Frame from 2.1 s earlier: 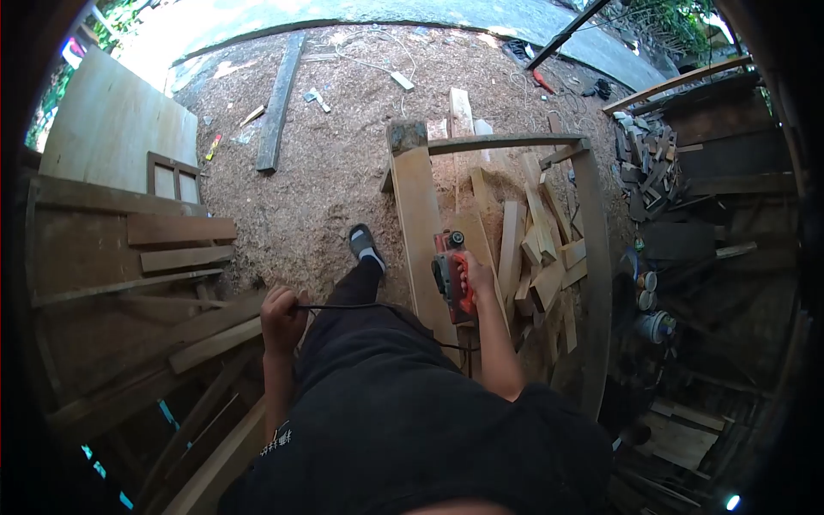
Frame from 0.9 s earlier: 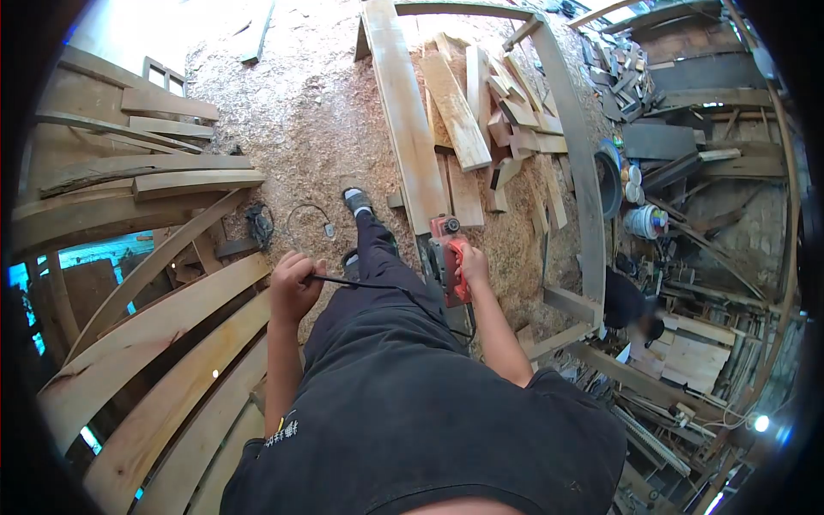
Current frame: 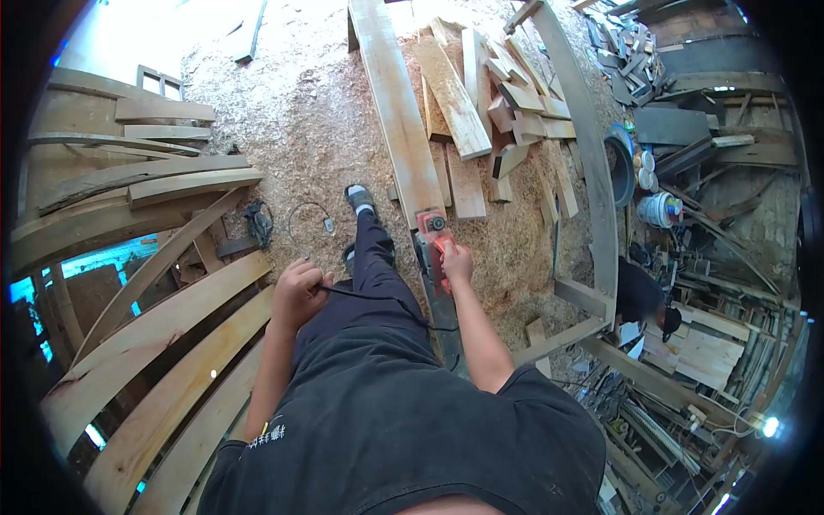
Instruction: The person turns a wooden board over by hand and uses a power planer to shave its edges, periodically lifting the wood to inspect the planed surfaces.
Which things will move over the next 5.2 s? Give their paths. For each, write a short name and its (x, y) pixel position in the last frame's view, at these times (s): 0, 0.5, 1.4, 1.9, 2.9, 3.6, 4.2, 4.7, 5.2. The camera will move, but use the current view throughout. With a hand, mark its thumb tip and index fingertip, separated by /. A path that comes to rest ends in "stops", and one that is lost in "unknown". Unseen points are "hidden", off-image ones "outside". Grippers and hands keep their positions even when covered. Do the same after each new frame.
red power planer: (435, 250) (431, 220) (419, 155) (411, 121) (390, 58) (378, 23) outside outside outside
black power cord: (367, 296) (366, 261) (365, 152) (357, 109) (338, 14) outside outside outside outside
left hand: (331, 277)/(312, 288) (331, 246)/(313, 255) (327, 142)/(308, 148) (320, 101)/(301, 107) (315, 10)/(299, 11) outside outside outside outside
right hand: (446, 242)/(442, 256) (445, 219)/(442, 233) (432, 156)/(431, 172) (423, 119)/(424, 134) (400, 55)/(403, 68) (388, 19)/(390, 32) outside/(384, 6) outside outside

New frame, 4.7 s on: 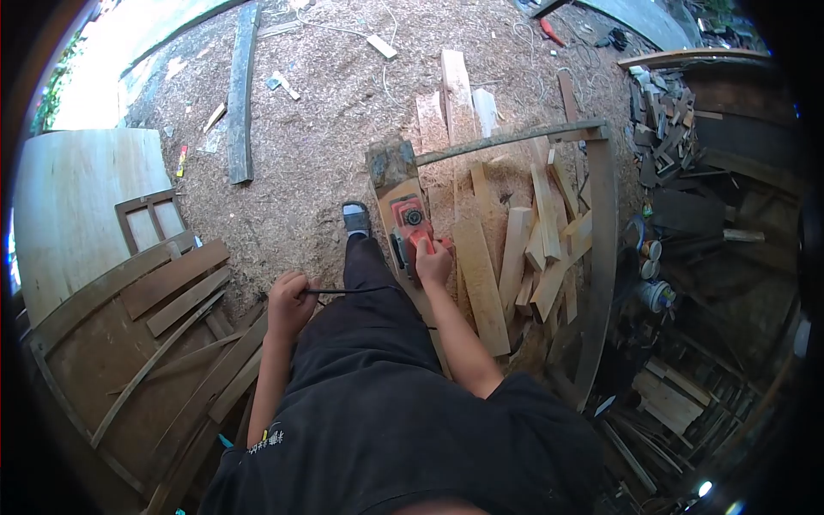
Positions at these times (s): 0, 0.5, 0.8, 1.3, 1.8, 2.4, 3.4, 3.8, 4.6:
red power planer: (411, 234) (399, 179) (414, 184) (456, 330) (477, 409) (488, 437) (486, 410) (488, 408) (495, 423)
long pale wooden board: (399, 219) (399, 219) (399, 219) (399, 219) (399, 219) (399, 219) (399, 219) (399, 219) (445, 370)
black power cord: (354, 291) (343, 258) (340, 251) (359, 381) (395, 450) (436, 461) (435, 433) (441, 426) (461, 429)
left hand: (317, 281)/(298, 297) (300, 260)/(282, 279) (289, 288)/(273, 307) (316, 390)/(306, 403) (365, 459)/(355, 465) (416, 480)/(412, 473) (405, 451)/(396, 448) (420, 440)/(411, 436) (447, 420)/(444, 412)
right hand: (423, 237)/(426, 249) (415, 183)/(415, 194) (428, 169)/(429, 185) (473, 299)/(464, 307) (495, 386)/(485, 390) (503, 421)/(494, 423) (504, 393)/(499, 397) (500, 395)/(496, 396) (492, 420)/(500, 415)

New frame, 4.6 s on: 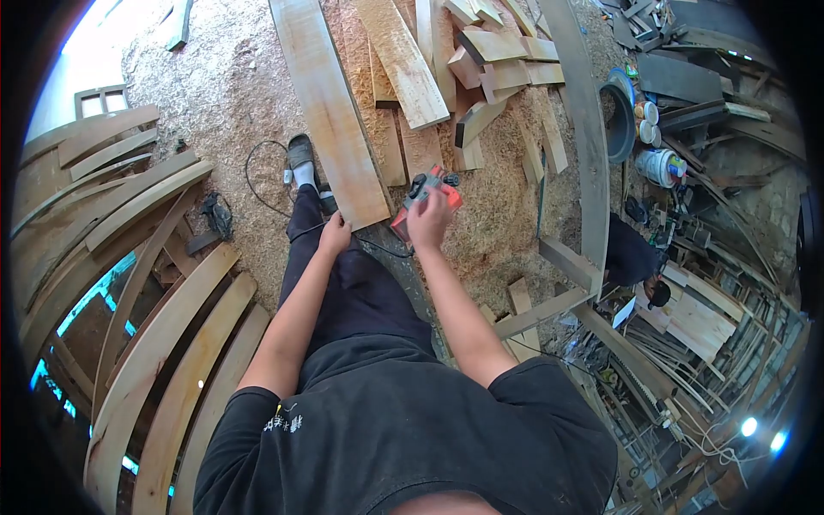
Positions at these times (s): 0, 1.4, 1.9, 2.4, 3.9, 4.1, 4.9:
red power planer: (425, 200) (441, 363) stops
left hand: (349, 221)/(346, 210) (63, 248)/(63, 170) unknown
right hand: (421, 200)/(433, 185) (238, 27)/outside unknown

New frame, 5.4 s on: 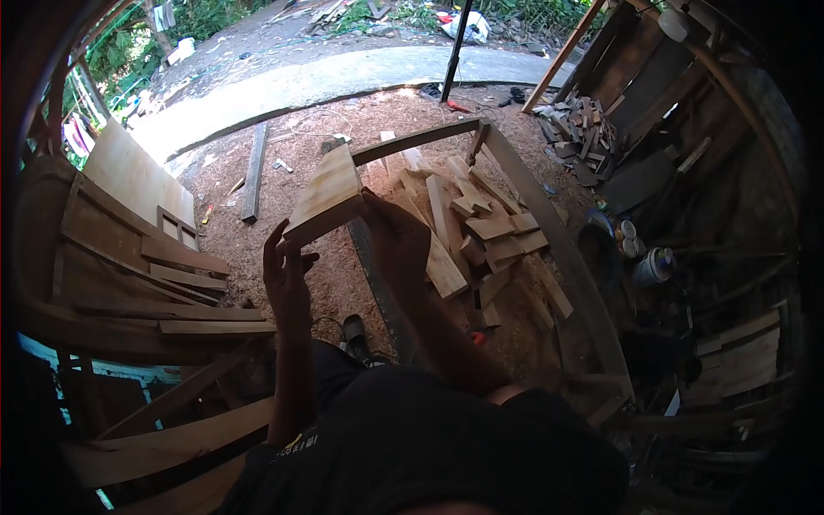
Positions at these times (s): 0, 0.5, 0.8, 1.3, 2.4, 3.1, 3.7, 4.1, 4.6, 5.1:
long pale wooden board: (327, 192) (328, 192) (328, 192) (326, 194) (345, 178) (354, 174) (360, 173) (363, 195) (380, 227) (408, 223)
left hand: (290, 241)/(285, 222) (292, 249)/(288, 231) (293, 256)/(290, 240) (289, 262)/(286, 246) (314, 206)/(318, 201) (339, 201)/(340, 194) (346, 202)/(346, 196) (356, 235)/(349, 225) (384, 289)/(379, 271) (401, 273)/(396, 242)
right hand: (363, 211)/(364, 196) (357, 207)/(357, 193) (353, 206)/(352, 192) (345, 209)/(344, 195) (396, 194)/(397, 182) (426, 188)/(426, 183) (432, 185)/(431, 181) (426, 217)/(427, 209) (420, 262)/(446, 251) (468, 255)/(484, 220)

